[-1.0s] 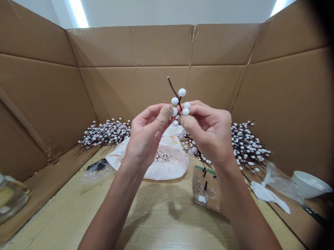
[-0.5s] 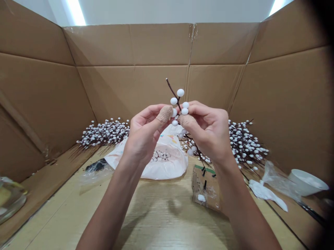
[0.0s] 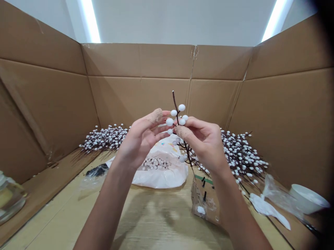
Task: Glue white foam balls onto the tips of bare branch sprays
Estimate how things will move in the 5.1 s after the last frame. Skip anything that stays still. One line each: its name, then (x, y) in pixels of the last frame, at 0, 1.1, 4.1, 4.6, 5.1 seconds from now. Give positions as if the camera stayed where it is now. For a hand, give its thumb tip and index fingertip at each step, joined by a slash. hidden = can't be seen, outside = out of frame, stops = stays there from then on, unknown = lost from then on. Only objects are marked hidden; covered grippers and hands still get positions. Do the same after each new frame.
brown branch spray full of white balls: (183, 135) (154, 147) (108, 177) (135, 170) (164, 172)
white foam ball: hidden hidden hidden (173, 127) (189, 123)
left hand: (161, 111)/(171, 114) (148, 115)/(152, 116) (126, 137)/(127, 142) (154, 140)/(156, 141) (180, 145)/(180, 147)
right hand: (176, 128)/(173, 131) (152, 152)/(150, 140) (128, 161)/(130, 156) (175, 129)/(173, 120) (191, 126)/(189, 120)

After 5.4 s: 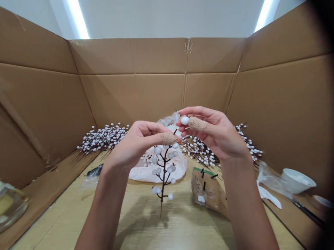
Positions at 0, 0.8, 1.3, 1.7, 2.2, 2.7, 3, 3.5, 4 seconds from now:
brown branch spray full of white balls: (165, 169) (159, 170) (161, 168) (158, 164) (157, 163) (159, 163) (162, 162) (162, 158) (163, 156)
white foam ball: (185, 120) (179, 126) (176, 126) (174, 127) (171, 128) (170, 128) (173, 128) (174, 123) (172, 125)
right hand: (187, 121)/(181, 113) (183, 127)/(179, 123) (179, 128)/(179, 124) (176, 129)/(175, 124) (172, 130)/(171, 125) (171, 132)/(170, 125) (173, 129)/(171, 124) (175, 124)/(174, 119) (173, 126)/(169, 122)

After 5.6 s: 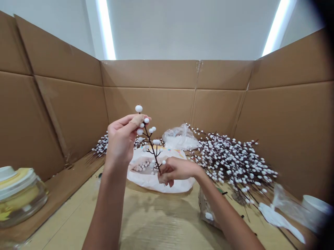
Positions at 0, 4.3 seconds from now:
right hand: (159, 185)/(160, 185) (202, 134)/(204, 135)

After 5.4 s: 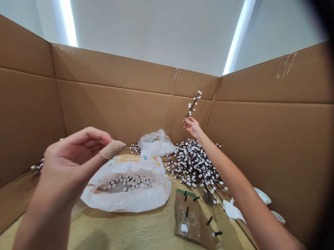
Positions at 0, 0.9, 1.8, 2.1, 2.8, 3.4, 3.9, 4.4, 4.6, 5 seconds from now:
brown branch spray with several bare tips: (193, 106) (163, 158) (166, 175) (164, 177) (165, 174) (168, 169) (163, 171) (162, 170) (161, 169) (159, 170)
left hand: (121, 146)/(114, 145) (169, 200)/(168, 201) (148, 224)/(147, 217) (149, 226)/(148, 220) (149, 232)/(149, 223) (164, 216)/(163, 214) (164, 216)/(165, 221) (160, 221)/(167, 210) (161, 220)/(166, 212) (158, 224)/(166, 219)
right hand: (184, 118)/(183, 118) (162, 178)/(162, 178) (165, 196)/(164, 198) (164, 199)/(164, 201) (165, 199)/(164, 202) (164, 192)/(167, 193) (159, 199)/(162, 192) (150, 226)/(152, 202) (150, 227)/(150, 203) (149, 226)/(149, 208)

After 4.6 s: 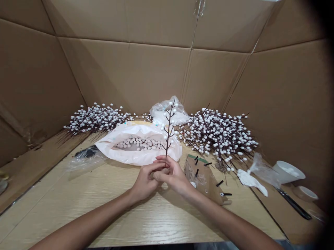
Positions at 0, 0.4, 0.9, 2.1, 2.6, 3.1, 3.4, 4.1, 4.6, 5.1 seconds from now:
brown branch spray with several bare tips: (169, 132) (167, 132) (165, 132) (163, 132) (162, 131) (163, 132) (162, 131) (159, 130) (165, 130) (169, 132)
left hand: (167, 173)/(173, 169) (164, 176)/(172, 173) (164, 176)/(171, 174) (161, 178)/(170, 174) (161, 177)/(172, 173) (160, 178)/(172, 173) (160, 178)/(171, 173) (167, 168)/(166, 167) (167, 171)/(167, 171) (169, 173)/(169, 172)
right hand: (156, 177)/(157, 160) (155, 177)/(155, 163) (156, 177)/(154, 165) (155, 177)/(154, 167) (156, 177)/(154, 167) (155, 177)/(154, 167) (155, 177)/(154, 167) (200, 163)/(190, 147) (236, 196)/(232, 191) (230, 189)/(227, 190)

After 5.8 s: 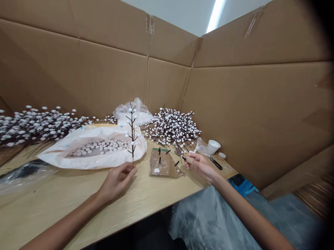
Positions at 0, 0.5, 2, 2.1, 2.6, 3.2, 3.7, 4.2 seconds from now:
brown branch spray with several bare tips: (133, 135) (131, 136) (126, 135) (126, 131) (127, 130) (129, 127) stops
small black glue applicator stick: (184, 159) (169, 150) (132, 147) (136, 144) (138, 145) stops
right hand: (186, 157)/(184, 158) (173, 152)/(172, 151) (136, 145)/(136, 145) (139, 146)/(139, 145) (142, 145)/(142, 144) stops

